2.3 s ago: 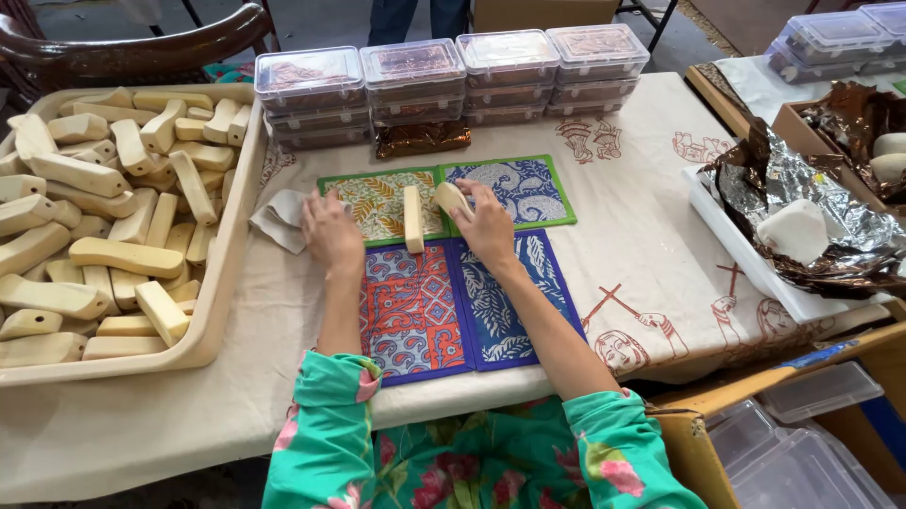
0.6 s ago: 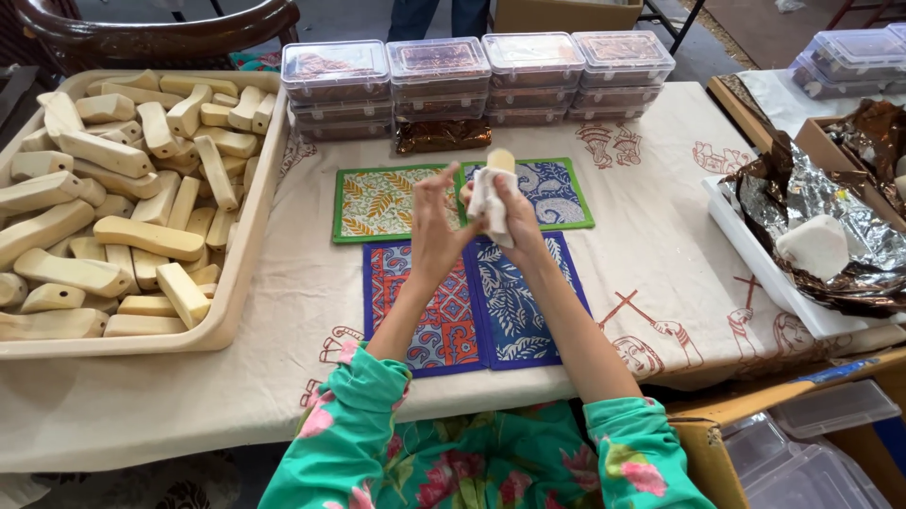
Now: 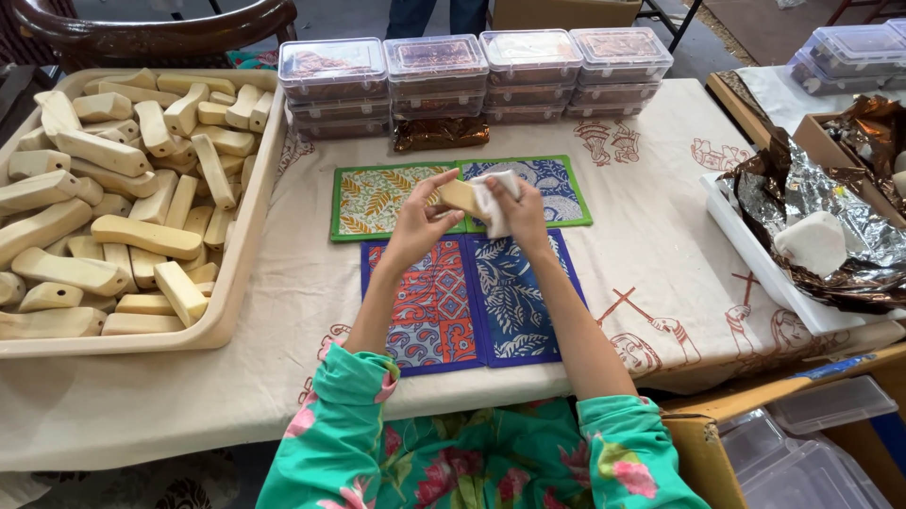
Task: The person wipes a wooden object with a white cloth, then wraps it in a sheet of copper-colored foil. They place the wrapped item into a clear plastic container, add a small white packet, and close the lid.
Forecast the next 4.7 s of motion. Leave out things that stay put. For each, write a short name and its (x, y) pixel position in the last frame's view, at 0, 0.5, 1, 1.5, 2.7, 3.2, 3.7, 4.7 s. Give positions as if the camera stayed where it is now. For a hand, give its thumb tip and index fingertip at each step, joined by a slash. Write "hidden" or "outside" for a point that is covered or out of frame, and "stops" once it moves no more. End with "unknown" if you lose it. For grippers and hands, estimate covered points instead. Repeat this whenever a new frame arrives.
white cloth: (497, 201) (516, 180) (499, 197) (508, 191) (532, 183) (512, 171) (480, 188) (497, 181)
pale wooden handle: (464, 198) (509, 212) (469, 177) (485, 207) (521, 216) (511, 210) (465, 173) (504, 212)
left hand: (464, 218)/(456, 170) (511, 248)/(468, 161) (476, 226)/(454, 153) (486, 212)/(467, 199) (512, 244)/(507, 191) (513, 259)/(500, 182) (476, 213)/(411, 151) (505, 244)/(499, 206)
right hand: (490, 180)/(483, 182) (540, 164)/(510, 159) (503, 176)/(489, 183) (534, 163)/(513, 150) (558, 165)/(525, 165) (541, 171)/(508, 167) (496, 181)/(487, 161) (523, 170)/(496, 169)

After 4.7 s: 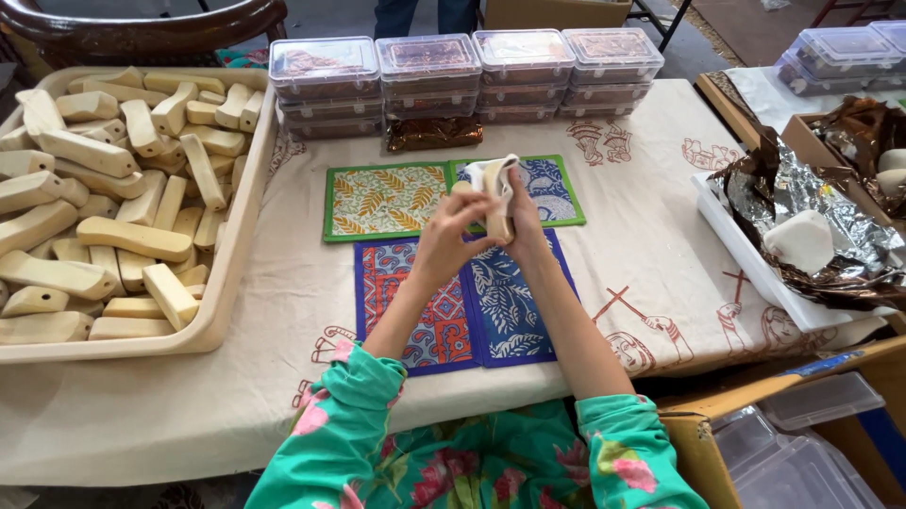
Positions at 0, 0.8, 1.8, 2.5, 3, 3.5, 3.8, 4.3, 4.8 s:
white cloth: (491, 181) (482, 201) (486, 206) (508, 188) (484, 204) (525, 186) (486, 205) (514, 181) (495, 179)
pale wooden handle: (498, 212) (421, 177) (456, 232) stops
pale wooden handle: (466, 191) (466, 191) (462, 207) (507, 215) (447, 178) (512, 218) (467, 177) (479, 191) (496, 204)
left hand: (500, 244)/(494, 206) (421, 176)/(405, 161) (473, 222)/(465, 189) (506, 252)/(502, 207) (473, 218)/(419, 148) (502, 254)/(502, 196) (485, 228)/(439, 156) (476, 212)/(457, 182) (496, 242)/(469, 178)
right hand: (517, 171)/(490, 170) (490, 183)/(489, 178) (491, 178)/(482, 190) (529, 170)/(511, 163) (481, 185)/(470, 184) (540, 172)/(517, 177) (487, 181)/(475, 171) (536, 163)/(513, 155) (520, 169)/(493, 170)

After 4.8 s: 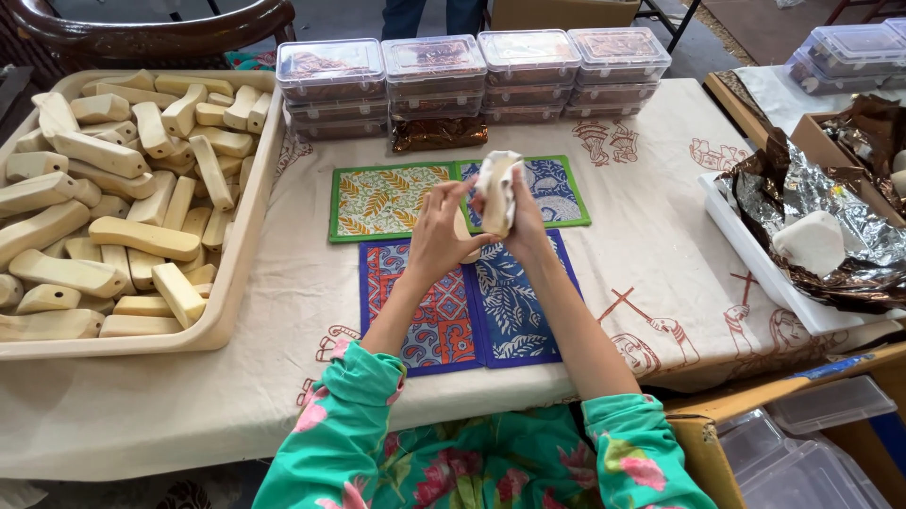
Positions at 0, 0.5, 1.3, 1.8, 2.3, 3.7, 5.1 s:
white cloth: (497, 178) (476, 206) (518, 179) (484, 205) (527, 180) (285, 216) (303, 214)
pale wooden handle: (460, 233) (460, 233) (460, 233) (460, 233) (460, 233) (460, 233) (436, 178)
pale wooden handle: (497, 204) (445, 176) (510, 215) (454, 174) (496, 210) (477, 208) (527, 167)
left hand: (497, 242)/(470, 177) (475, 222)/(422, 152) (509, 257)/(504, 215) (485, 218)/(421, 154) (490, 217)/(481, 194) (357, 172)/(337, 174) (442, 183)/(435, 167)
right hand: (522, 169)/(494, 169) (472, 190)/(463, 184) (537, 166)/(513, 167) (481, 187)/(465, 187) (529, 171)/(533, 169) (482, 200)/(488, 182) (546, 164)/(518, 182)

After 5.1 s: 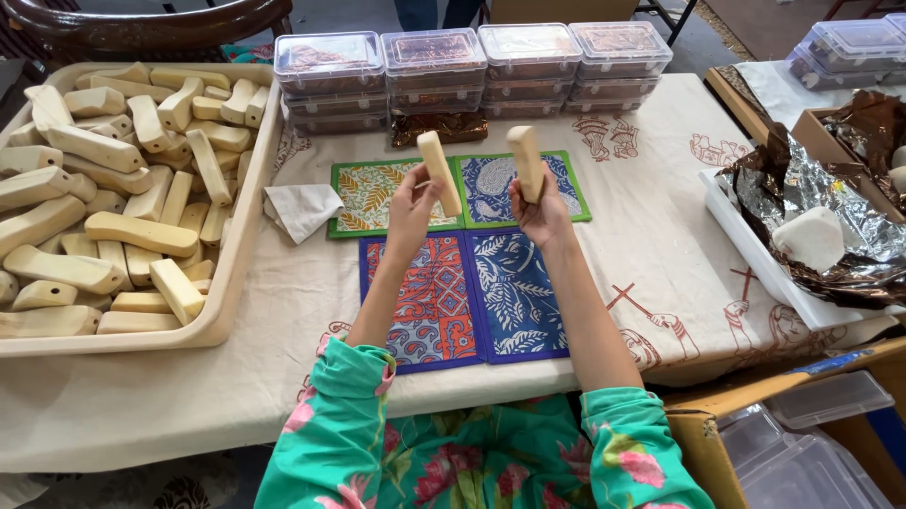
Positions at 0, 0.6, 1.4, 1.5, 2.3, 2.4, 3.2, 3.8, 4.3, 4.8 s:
pale wooden handle: (439, 174) (433, 203) (462, 204) (460, 204) (473, 190) (473, 188) (465, 206) (466, 207) (474, 196) (470, 202)
pale wooden handle: (527, 164) (503, 178) (478, 203) (476, 204) (489, 201) (490, 197) (467, 220) (466, 222) (471, 212) (470, 215)
left hand: (441, 180)/(435, 164) (433, 181)/(420, 186) (465, 193)/(447, 167) (463, 193)/(444, 169) (474, 228)/(453, 186) (477, 226)/(456, 193) (453, 230)/(449, 188) (446, 230)/(447, 186) (446, 217)/(442, 184) (450, 230)/(431, 196)
right hand: (545, 161)/(518, 179) (508, 172)/(498, 159) (474, 196)/(476, 182) (472, 199)/(473, 178) (483, 192)/(492, 159) (486, 186)/(495, 157) (482, 221)/(481, 187) (484, 226)/(478, 188) (489, 215)/(488, 183) (481, 227)/(485, 192)

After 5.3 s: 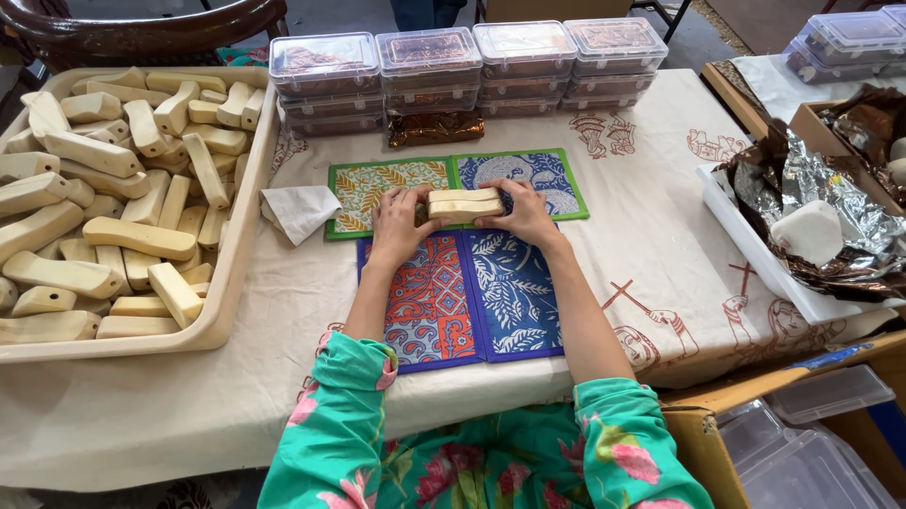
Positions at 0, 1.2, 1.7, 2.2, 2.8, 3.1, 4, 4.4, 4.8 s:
copper-colored foil sheet: (804, 208) (804, 208) (804, 208) (804, 197) (800, 195) (802, 193) (785, 180) (781, 177) (774, 178)
right hand: (475, 230)/(480, 187) (472, 229)/(476, 193) (633, 88)/(673, 49) (754, 182)/(783, 176) (742, 175)/(785, 160) (725, 185)/(752, 167) (793, 175)/(811, 165) (756, 190)/(778, 177) (804, 173)/(807, 167)

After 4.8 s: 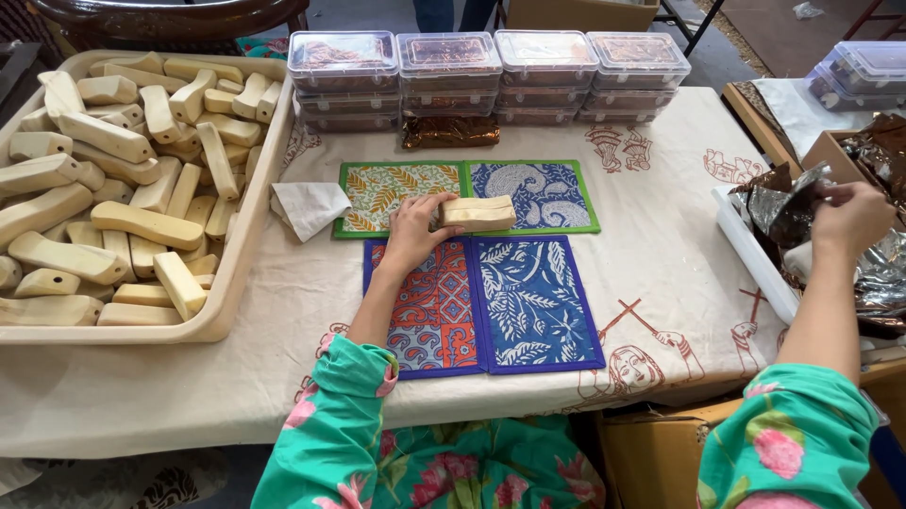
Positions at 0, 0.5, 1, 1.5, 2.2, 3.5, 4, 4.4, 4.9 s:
copper-colored foil sheet: (793, 202) (846, 136) (613, 106) (491, 190) (477, 176) (471, 208) (483, 186) (485, 182) (504, 173)
left hand: (462, 235)/(452, 198) (464, 235)/(453, 198) (471, 235)/(456, 191) (474, 202)/(440, 158) (439, 184)/(446, 164) (451, 194)/(443, 142) (432, 175)/(424, 147) (430, 172)/(411, 161) (439, 183)/(402, 137)
right hand: (822, 199)/(826, 193) (889, 135)/(877, 133) (636, 60)/(605, 64) (527, 167)/(534, 157) (533, 163)/(528, 158) (512, 183)/(488, 197) (522, 174)/(526, 147) (524, 174)/(543, 129) (537, 177)/(566, 121)

